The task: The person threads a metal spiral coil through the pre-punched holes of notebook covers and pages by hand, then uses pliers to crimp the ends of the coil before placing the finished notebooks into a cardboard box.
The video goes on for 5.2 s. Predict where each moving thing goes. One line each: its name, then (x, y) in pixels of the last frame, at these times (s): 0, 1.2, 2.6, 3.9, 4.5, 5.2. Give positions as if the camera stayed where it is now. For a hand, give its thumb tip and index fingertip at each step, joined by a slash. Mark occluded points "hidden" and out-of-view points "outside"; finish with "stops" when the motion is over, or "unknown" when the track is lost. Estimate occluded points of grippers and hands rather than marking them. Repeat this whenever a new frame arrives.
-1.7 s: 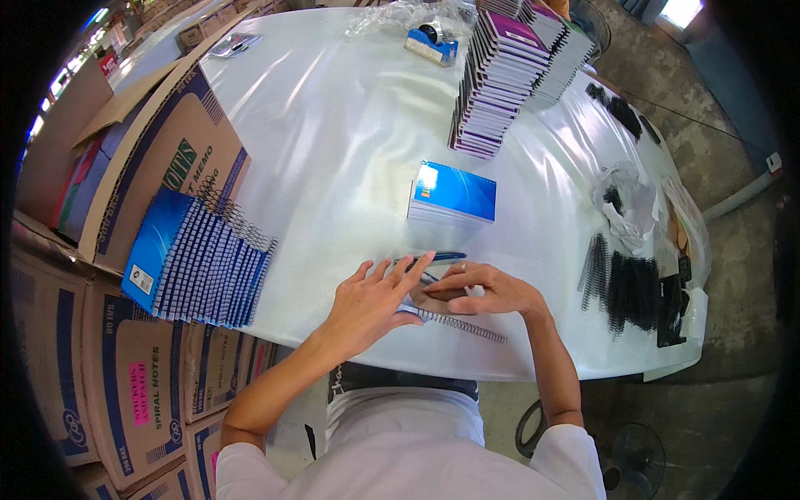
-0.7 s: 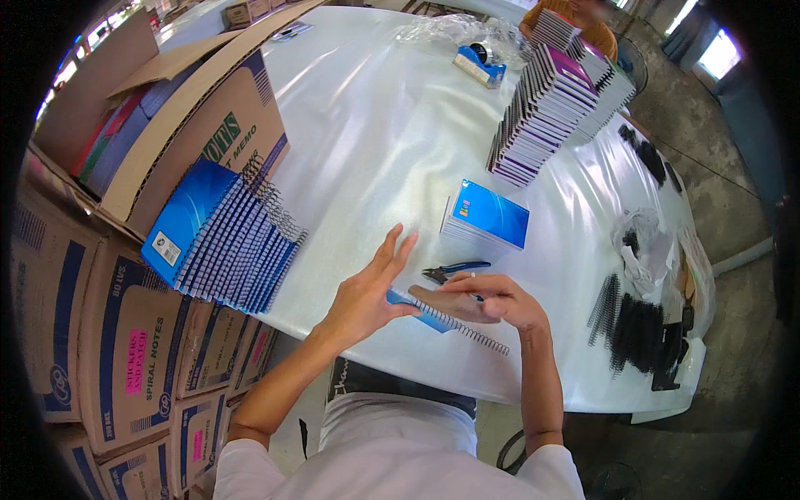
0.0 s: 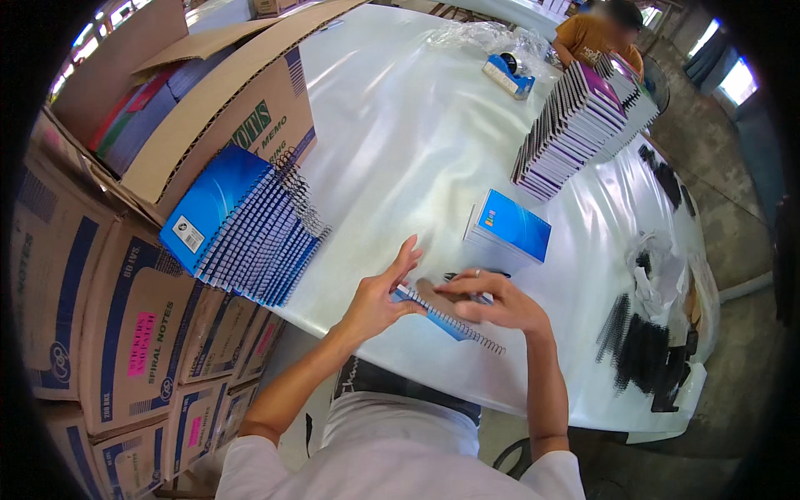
brown rubber pad: (444, 300) (550, 317) stops
blue-handled pliers: (472, 275) (438, 317) (494, 301) stops
blue notebook: (431, 312) (409, 259) (281, 200) (210, 200) stops
blue notebook: (515, 225) (515, 225) (515, 225) (525, 230) (437, 310) (451, 314)
black spiral coil: (450, 319) (420, 260) (258, 150) hidden hidden hidden
left hand: (426, 314)/(410, 234) (407, 293)/(407, 252) (166, 278)/(142, 232) (411, 287)/(427, 253) (429, 310)/(395, 244) (464, 325)/(474, 290)
right hand: (461, 310)/(443, 290) (434, 333)/(431, 306) (303, 220)/(271, 185) (542, 232)/(549, 241) (451, 321)/(457, 313) (611, 296)/(616, 301)

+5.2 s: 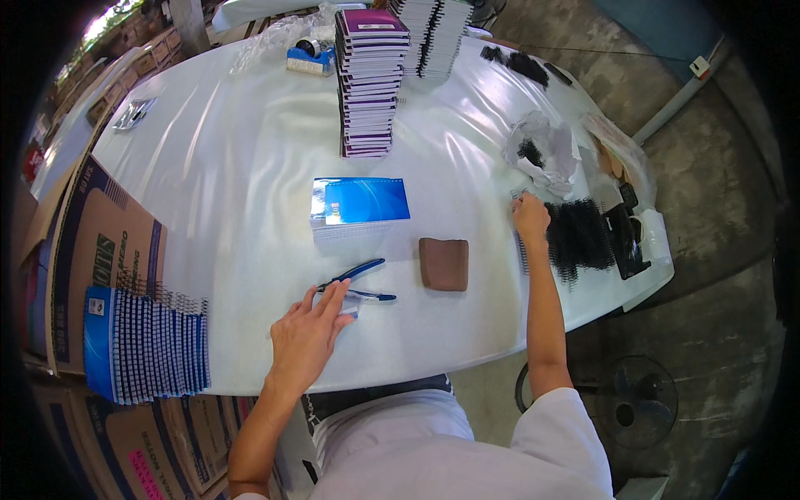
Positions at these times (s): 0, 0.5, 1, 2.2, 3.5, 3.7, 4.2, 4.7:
brown rubber pad: (444, 264) (444, 264) (444, 264) (357, 304) (313, 303) (308, 300) (308, 299) (326, 285)
blue notebook: (328, 319) (320, 317) (321, 315) (314, 329) (311, 318) (315, 319) stops
black spiral coil: (520, 235) (381, 290) (377, 301) (381, 324) (342, 316) (334, 315) stops
left hand: (353, 320)/(343, 283) (352, 315)/(347, 278) (353, 317)/(350, 276) (350, 338)/(334, 268) (315, 323)/(260, 263) (313, 321)/(260, 263) (314, 323)/(255, 265) (305, 321)/(281, 277)
right hand: (512, 201)/(521, 203) (396, 290)/(386, 279) (386, 307)/(364, 298) (387, 314)/(364, 304) (336, 301)/(319, 296) (334, 299)/(319, 294) (324, 306)/(310, 297) (350, 298)/(338, 276)

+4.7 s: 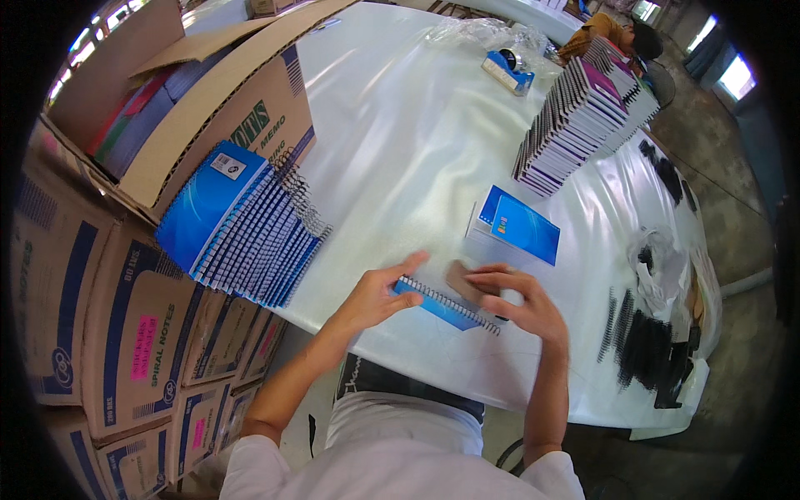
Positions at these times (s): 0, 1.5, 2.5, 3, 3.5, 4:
brown rubber pad: (468, 282) (563, 311) stops
blue notebook: (438, 306) (327, 216) (206, 203) stops
blue notebook: (524, 227) (524, 227) (527, 229) (432, 313) stops
black spiral coil: (449, 305) (361, 233) hidden hidden hidden hidden
left hand: (422, 301)/(419, 250) (305, 277)/(322, 212) (233, 319)/(198, 237) (425, 314)/(390, 241) (462, 327)/(479, 293) (459, 322)/(477, 286)
right hand: (482, 306)/(477, 280) (461, 303)/(461, 282) (544, 239)/(547, 247) (450, 326)/(455, 314) (605, 296)/(614, 296) (613, 295)/(614, 290)

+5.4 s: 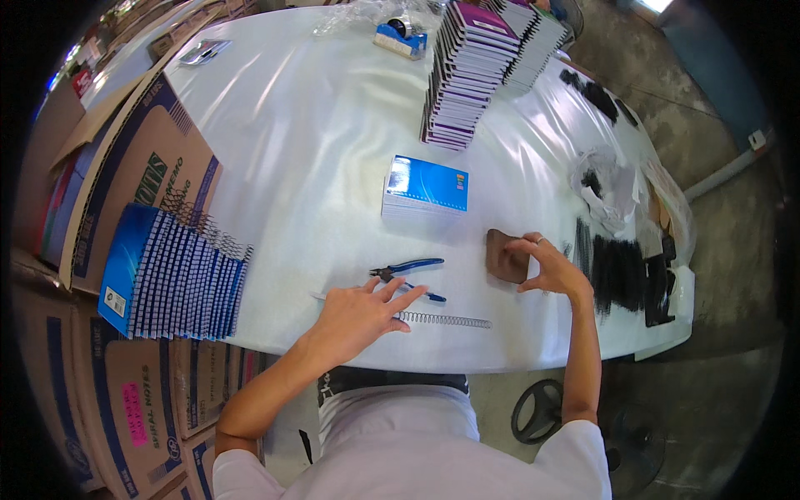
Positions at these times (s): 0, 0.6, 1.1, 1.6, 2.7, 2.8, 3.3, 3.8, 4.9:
brown rubber pad: (506, 256) (428, 295) (435, 246) (425, 253) (380, 272) (378, 276) (369, 270) (370, 269) (355, 269)
blue notebook: (360, 306) (361, 306) (369, 299) (343, 308) (361, 292) (363, 290) (359, 288) (365, 289) (373, 286)
black spiral coil: (441, 320) (436, 319) (421, 296) (429, 314) (406, 292) (405, 288) (393, 291) (384, 286) (377, 288)
left hand: (405, 333)/(419, 286) (395, 319)/(392, 243) (387, 311)/(383, 241) (389, 320)/(401, 264) (365, 297)/(339, 223) (361, 292)/(321, 219) (358, 294)/(322, 230) (357, 292)/(316, 229) (355, 293)/(343, 243)
right hand: (519, 285)/(509, 252) (452, 312)/(426, 289) (451, 281)/(436, 253) (438, 291)/(437, 252) (414, 285)/(386, 273) (411, 281)/(384, 269) (401, 283)/(380, 269) (397, 280)/(374, 268) (385, 282)/(369, 262)

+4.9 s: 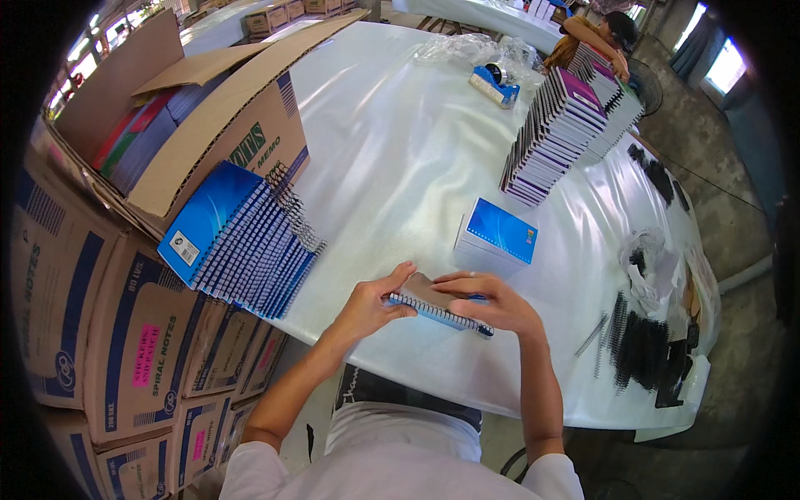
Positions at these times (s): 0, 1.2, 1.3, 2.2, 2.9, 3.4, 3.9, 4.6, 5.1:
brown rubber pad: (431, 291) (550, 319) stops
blue-handled pliers: (476, 317) (432, 322) (432, 322) (483, 309) stops
blue notebook: (431, 311) (418, 278) (419, 277) (227, 203) (208, 213) (200, 219) stops
blue notebook: (502, 230) (502, 230) (502, 230) (502, 230) (502, 230) (500, 229) (451, 270) (424, 314) (427, 313)
black spiral coil: (440, 314) (428, 273) (428, 272) (244, 215) (231, 220) hidden hidden hidden hidden
black spiral coil: hidden hidden hidden hidden hidden hidden (605, 347) (596, 327) (498, 317)
left hand: (413, 313)/(414, 265) (415, 302)/(411, 265) (415, 302)/(413, 264) (207, 277)/(203, 186) (201, 289)/(209, 246) (213, 326)/(201, 282) (421, 276)/(410, 247) (444, 327)/(456, 293) (447, 322)/(461, 292)
right hand: (451, 310)/(439, 289) (429, 338)/(426, 311) (429, 337)/(426, 311) (409, 294)/(418, 240) (331, 221)/(308, 199) (515, 241)/(529, 244) (457, 297)/(466, 288) (598, 316)/(603, 322) (496, 331)/(496, 306)

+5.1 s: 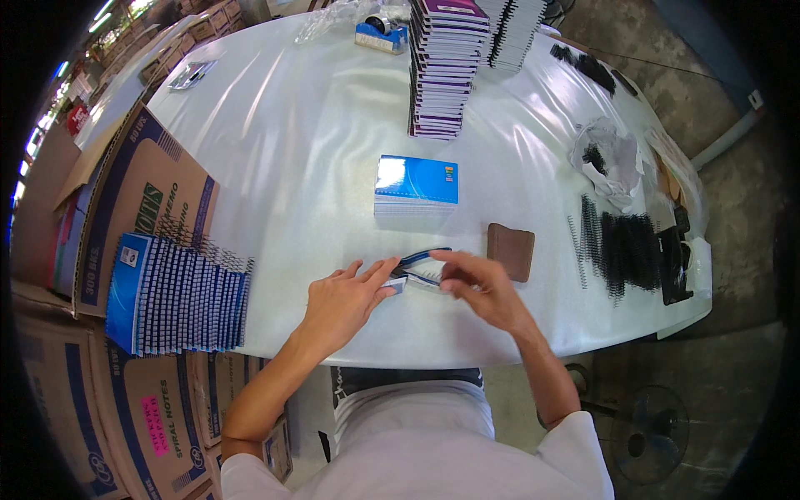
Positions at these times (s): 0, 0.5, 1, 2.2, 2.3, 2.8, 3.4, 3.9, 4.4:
brown rubber pad: (510, 251) (510, 251) (510, 251) (510, 251) (509, 251) (397, 278) (383, 279) (366, 268) (361, 264)
blue notebook: (369, 290) (360, 292) (359, 289) (348, 309) (351, 306) (366, 301) (359, 293) (361, 285) (365, 286)
black spiral coil: (431, 274) (422, 278) (420, 275) (426, 323) (435, 322) (403, 297) (401, 291) (383, 292) (360, 288)
left hand: (391, 292)/(396, 256) (389, 295)/(396, 257) (389, 292)/(393, 256) (387, 324)/(405, 299) (391, 324)/(411, 290) (382, 308)/(375, 241) (377, 299)/(363, 231) (360, 295)/(327, 220) (356, 293)/(315, 232)
right hand: (447, 285)/(437, 259) (418, 281)/(406, 268) (415, 283)/(401, 275) (497, 276)/(483, 252) (516, 274)/(502, 246) (422, 284)/(401, 278) (412, 272)/(392, 269) (395, 268)/(382, 266) (378, 261)/(370, 264)

